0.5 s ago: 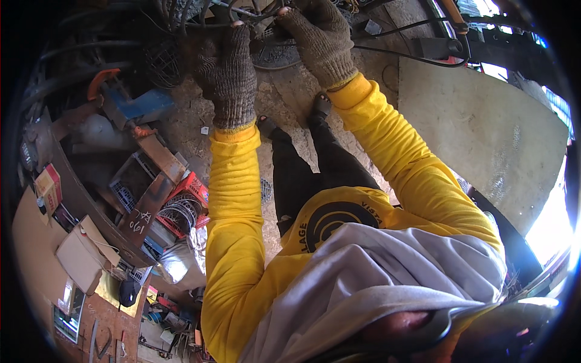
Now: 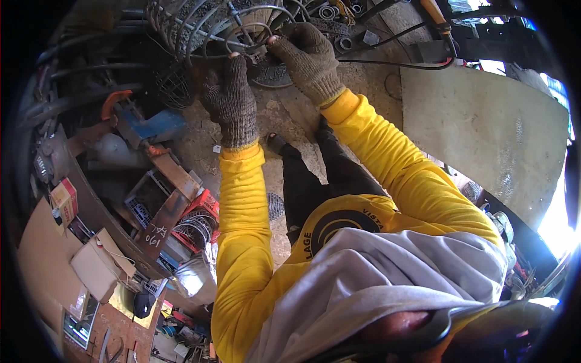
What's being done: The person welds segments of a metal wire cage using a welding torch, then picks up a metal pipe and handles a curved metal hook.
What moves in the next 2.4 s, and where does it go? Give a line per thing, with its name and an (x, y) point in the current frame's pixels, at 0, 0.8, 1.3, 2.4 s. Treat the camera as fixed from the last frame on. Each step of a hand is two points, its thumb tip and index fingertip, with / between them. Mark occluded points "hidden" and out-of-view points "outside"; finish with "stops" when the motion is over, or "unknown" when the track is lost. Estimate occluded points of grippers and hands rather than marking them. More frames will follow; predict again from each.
small curved metal hook ring: (249, 37) (248, 35) (246, 36) (293, 129)
left hand: (237, 53)/(228, 52) (237, 55)/(226, 54) (244, 49)/(235, 49) (292, 147)/(296, 150)
right hand: (271, 42)/(276, 39) (270, 42)/(272, 39) (267, 40)/(270, 38) (312, 130)/(308, 127)

